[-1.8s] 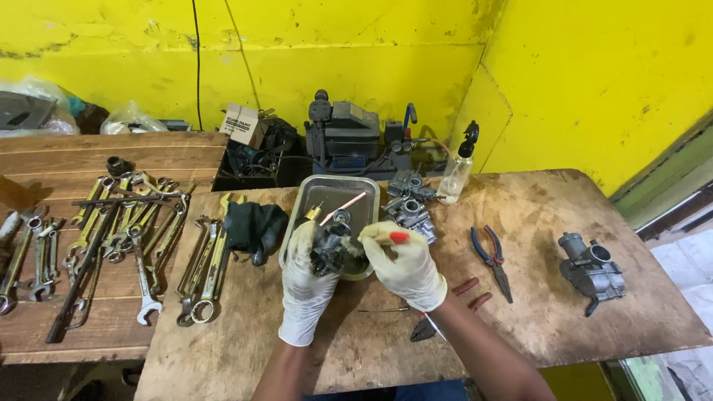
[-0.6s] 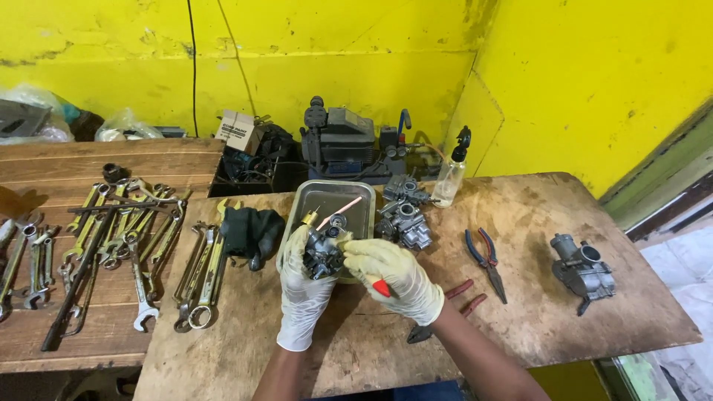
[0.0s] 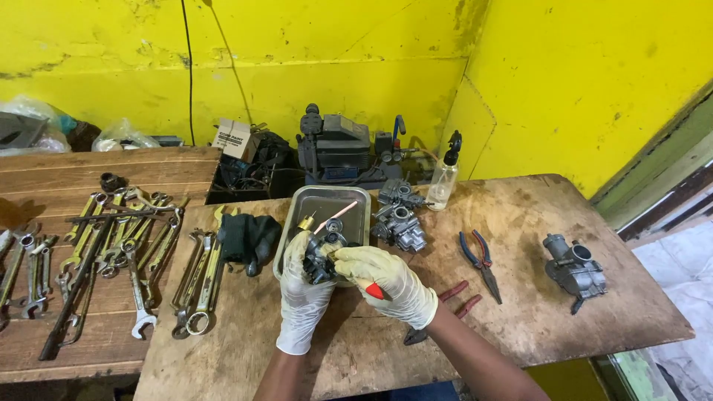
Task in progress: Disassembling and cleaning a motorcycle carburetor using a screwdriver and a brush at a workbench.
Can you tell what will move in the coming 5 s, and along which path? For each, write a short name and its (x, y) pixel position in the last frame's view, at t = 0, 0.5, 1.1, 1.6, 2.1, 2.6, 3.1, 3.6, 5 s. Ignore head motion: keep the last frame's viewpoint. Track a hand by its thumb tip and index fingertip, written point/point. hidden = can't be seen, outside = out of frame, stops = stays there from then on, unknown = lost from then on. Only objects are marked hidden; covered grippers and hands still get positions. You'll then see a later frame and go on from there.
grey metal carburetor body: (323, 257) (321, 259) (322, 259) (325, 259) (321, 260) (324, 259) (279, 249) (294, 246) (302, 250)
wooden brush with red tip: (355, 275) (352, 282) (361, 279) (369, 268) (361, 283) (371, 235) (346, 230) (355, 228) (347, 250)
left hand: (341, 257)/(304, 235) (340, 256)/(302, 234) (340, 258)/(302, 235) (338, 255)/(304, 237) (339, 257)/(301, 237) (342, 263)/(300, 231) (303, 255)/(253, 234) (309, 254)/(273, 234) (311, 250)/(291, 243)
right hand: (344, 270)/(337, 269) (344, 276)/(335, 273) (348, 273)/(340, 269) (355, 266)/(347, 264) (349, 272)/(340, 271) (358, 240)/(353, 237) (338, 237)/(337, 234) (348, 234)/(345, 233) (329, 247)/(329, 250)

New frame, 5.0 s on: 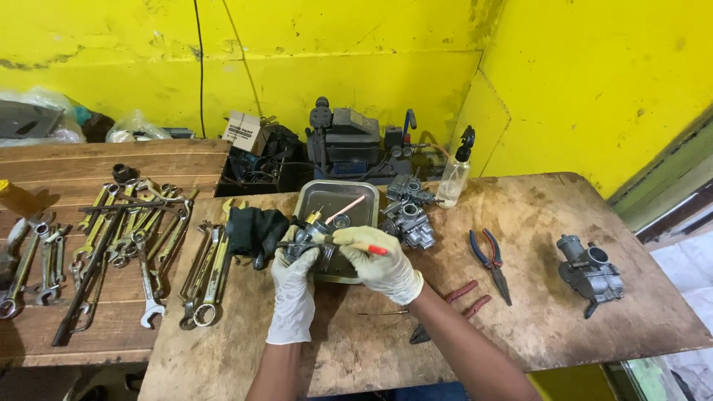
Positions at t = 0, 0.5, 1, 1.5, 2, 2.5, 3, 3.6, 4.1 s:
wooden brush with red tip: (354, 245) (349, 254) (338, 270) (353, 261) (355, 257) (345, 282) (361, 276) (348, 281) (377, 262)
left hand: (318, 244)/(298, 236) (297, 237)/(295, 237) (293, 239)/(296, 237) (295, 241)/(300, 236) (297, 238)/(295, 231) (303, 242)/(297, 239) (269, 241)/(291, 235) (298, 246)/(305, 244) (289, 239)/(294, 242)
right hand: (337, 241)/(337, 245) (329, 249)/(326, 249) (322, 270)/(318, 268) (333, 260)/(332, 257) (336, 255)/(336, 255) (326, 276)/(325, 276) (336, 272)/(337, 268) (331, 276)/(326, 269) (356, 258)/(354, 252)

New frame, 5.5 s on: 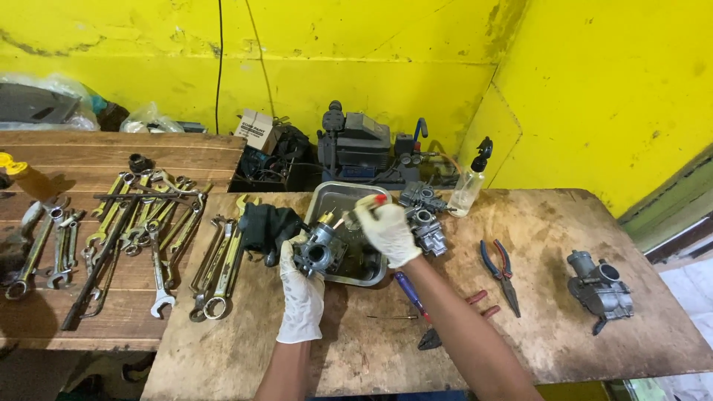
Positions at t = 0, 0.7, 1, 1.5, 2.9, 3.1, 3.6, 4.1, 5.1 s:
grey metal carburetor body: (319, 248) (321, 256) (317, 254) (315, 253) (314, 254) (315, 254) (318, 260) (322, 259) (328, 265)
wooden brush with red tip: (365, 209) (375, 222) (381, 208) (346, 205) (373, 229) (370, 215) (363, 217) (364, 228) (370, 240)
left hand: (287, 239)/(296, 237) (296, 244)/(311, 248) (292, 242)/(303, 244) (290, 244)/(301, 244) (287, 242)/(306, 245) (289, 244)/(306, 245) (295, 242)/(315, 245) (303, 247)/(307, 242) (312, 251)/(314, 245)
right hand: (358, 215)/(358, 219) (356, 229)/(357, 224) (367, 212)/(367, 211) (343, 204)/(343, 202) (362, 228)/(363, 218) (358, 221)/(356, 214) (348, 236)/(340, 229) (348, 231)/(346, 231) (366, 235)/(359, 243)

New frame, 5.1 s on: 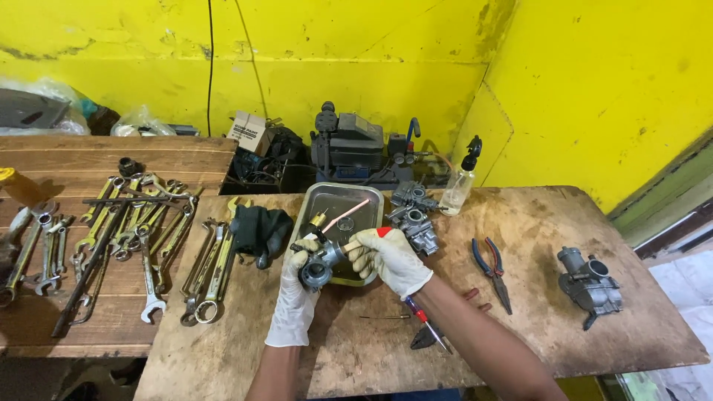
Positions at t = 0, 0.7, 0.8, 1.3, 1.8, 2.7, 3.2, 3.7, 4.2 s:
grey metal carburetor body: (320, 265) (328, 263) (321, 262) (316, 254) (323, 257) (322, 257) (319, 256) (314, 252) (310, 246)
wooden brush with red tip: (361, 239) (375, 229) (381, 222) (340, 284) (346, 275) (357, 289) (361, 286) (353, 292) (375, 253)
left hand: (303, 251)/(305, 245) (317, 255)/(313, 247) (308, 252)/(305, 246) (297, 248)/(301, 244) (311, 252)/(310, 246) (305, 250)/(307, 246) (295, 249)/(306, 248) (282, 247)/(291, 232) (277, 239)/(291, 239)
right hand: (357, 235)/(350, 243) (376, 221)/(371, 226) (387, 214)/(381, 216) (344, 290)/(329, 276) (339, 277)/(331, 265) (352, 292)/(346, 277) (364, 290)/(354, 283) (350, 296)/(343, 284) (373, 257)/(367, 253)

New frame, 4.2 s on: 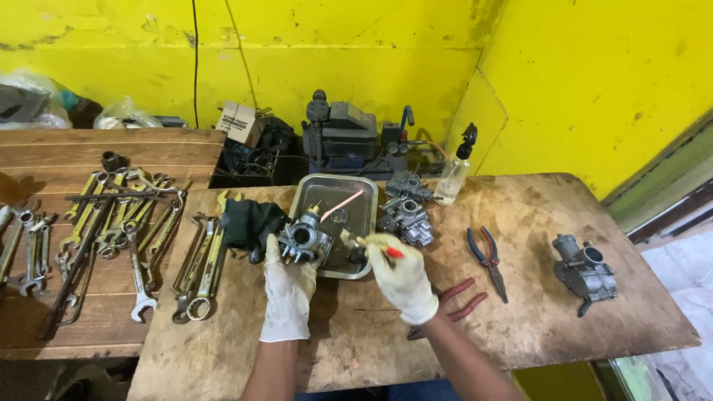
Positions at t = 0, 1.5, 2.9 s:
wooden brush with red tip: (371, 245) (335, 207) (330, 277)
left hand: (270, 233)/(285, 233) (275, 231)/(280, 224) (293, 234)/(283, 225)
right hand: (369, 249)/(363, 246) (335, 205)/(333, 201) (323, 276)/(319, 268)

